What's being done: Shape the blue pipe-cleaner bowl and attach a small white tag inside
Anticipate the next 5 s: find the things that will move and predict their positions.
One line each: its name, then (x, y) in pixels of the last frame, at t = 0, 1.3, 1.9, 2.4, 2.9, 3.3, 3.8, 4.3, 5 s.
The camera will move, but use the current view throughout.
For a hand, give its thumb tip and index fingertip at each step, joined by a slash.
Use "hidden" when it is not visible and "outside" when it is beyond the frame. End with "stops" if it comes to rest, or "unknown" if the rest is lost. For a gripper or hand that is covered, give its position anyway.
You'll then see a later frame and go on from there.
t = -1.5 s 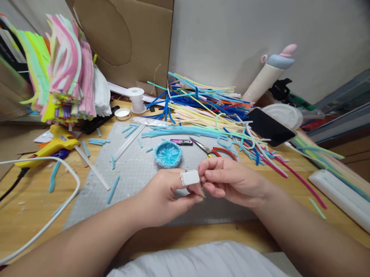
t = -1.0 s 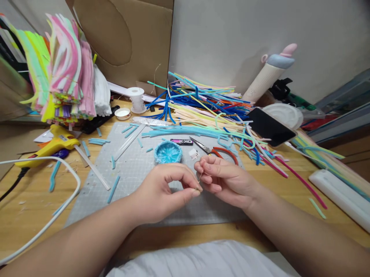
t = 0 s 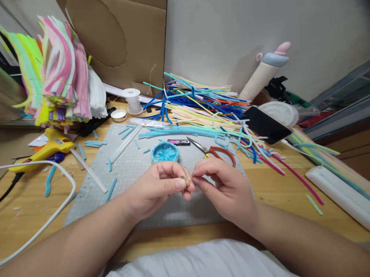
small white tag with thin wire: (188, 179) (190, 181) (185, 177) (188, 177) (192, 182) (223, 204) (192, 187) (220, 187) (218, 190)
left hand: (188, 185)/(186, 185) (183, 184)/(188, 190) (183, 175)/(180, 178) (189, 176)/(187, 180) (193, 184)/(188, 188) (189, 192)/(187, 196) (192, 192)/(185, 194) (188, 187)/(184, 191) (192, 190)/(187, 191)
right hand: (197, 179)/(194, 181) (191, 182)/(192, 175) (194, 179)/(191, 173) (198, 179)/(192, 179) (197, 180)/(196, 189) (195, 175)/(197, 183) (197, 189)/(194, 191) (201, 188)/(199, 195) (199, 185)/(194, 194)

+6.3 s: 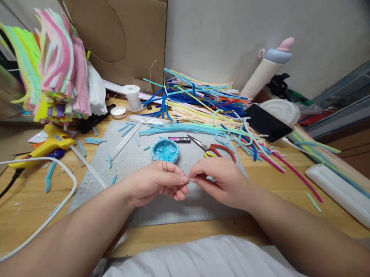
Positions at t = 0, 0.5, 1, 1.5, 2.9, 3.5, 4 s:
small white tag with thin wire: (210, 178) (209, 178) (214, 174) (191, 170) (185, 167) (185, 170) (185, 174)
left hand: (192, 181)/(189, 185) (193, 183)/(188, 187) (191, 171)/(188, 175) (190, 166)/(189, 171) (187, 161)/(183, 161) (186, 161)/(185, 164) (188, 165)/(188, 171)
right hand: (194, 179)/(191, 181) (194, 180)/(191, 183) (193, 171)/(193, 173) (195, 169)/(191, 172) (191, 172)/(181, 167) (188, 173)/(187, 171) (191, 172)/(190, 177)

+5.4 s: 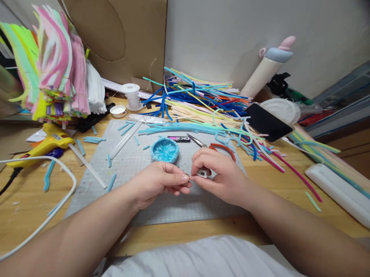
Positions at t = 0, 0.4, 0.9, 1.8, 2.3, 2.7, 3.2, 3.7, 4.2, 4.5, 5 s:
small white tag with thin wire: (202, 174) (203, 172) (205, 174) (208, 170) (188, 171) (190, 178) (192, 191) (189, 176) (186, 168) (191, 177) (188, 169)
left hand: (195, 179)/(189, 184) (194, 179)/(188, 183) (189, 167)/(186, 171) (189, 165)/(184, 169) (191, 171)/(187, 174) (194, 184)/(189, 186) (194, 198)/(190, 201) (192, 171)/(193, 182) (188, 168)/(184, 175) (193, 179)/(187, 188) (189, 168)/(186, 178)
right hand: (194, 176)/(195, 179) (194, 175)/(193, 177) (189, 176)/(188, 180) (191, 171)/(194, 174) (190, 173)/(191, 175) (194, 178)/(187, 178) (193, 191)/(190, 194) (194, 174)/(192, 178) (196, 171)/(193, 175) (196, 173)/(194, 178) (197, 173)/(193, 178)

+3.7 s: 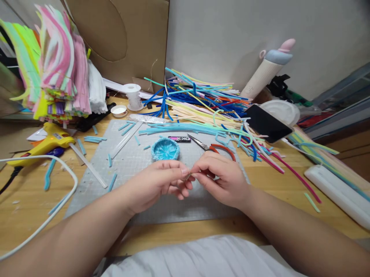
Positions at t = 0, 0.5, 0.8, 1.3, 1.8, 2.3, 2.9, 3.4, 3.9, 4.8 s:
small white tag with thin wire: (190, 176) (187, 168) (192, 177) (189, 168) (194, 176) (188, 167) (192, 173) (187, 168) (205, 167) (203, 171)
left hand: (193, 171)/(194, 182) (188, 168)/(185, 175) (194, 179)/(188, 188) (190, 168)/(187, 178) (186, 180)/(190, 189) (186, 168)/(184, 179) (189, 177)/(188, 187) (184, 170)/(185, 178) (189, 175)/(189, 183) (184, 178)/(190, 186)

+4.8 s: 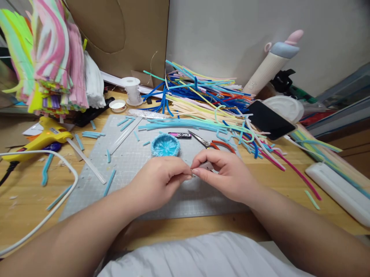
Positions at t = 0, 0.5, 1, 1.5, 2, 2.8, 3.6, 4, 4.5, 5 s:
small white tag with thin wire: (203, 167) (203, 165) (186, 163) (191, 169) (191, 164) (193, 165) (198, 181) (197, 180) (195, 175) (194, 172)
left hand: (184, 174)/(190, 183) (189, 165)/(189, 173) (186, 158)/(185, 164) (187, 157)/(186, 163) (187, 165)/(190, 171) (187, 168)/(191, 171) (190, 170)/(192, 173) (191, 168)/(189, 171) (191, 167)/(189, 169) (186, 171)/(190, 175)
right hand: (195, 170)/(194, 172) (195, 167)/(192, 170) (191, 170)/(187, 164) (184, 174)/(190, 166) (193, 165)/(191, 164) (194, 165)/(194, 167) (195, 169)/(199, 174) (192, 164)/(197, 169) (193, 165)/(194, 167) (195, 168)/(196, 172)

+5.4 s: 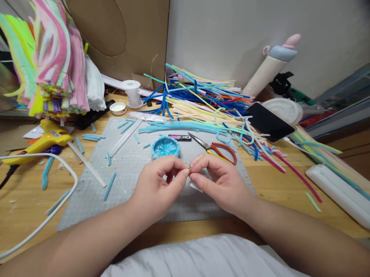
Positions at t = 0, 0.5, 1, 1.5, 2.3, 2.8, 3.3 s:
small white tag with thin wire: (195, 185) (198, 179) (201, 182) (195, 174) (206, 188) (207, 196) (205, 186)
left hand: (188, 171)/(187, 178) (194, 168)/(190, 173) (194, 169)/(190, 175) (194, 171)/(191, 178) (203, 184)/(196, 195) (204, 196)/(197, 207) (196, 176)/(192, 184)
right hand: (192, 175)/(195, 177) (197, 172)/(193, 169) (198, 172)/(194, 168) (194, 171)/(195, 172) (198, 183)/(196, 179) (198, 195)/(199, 195) (195, 175)/(197, 176)

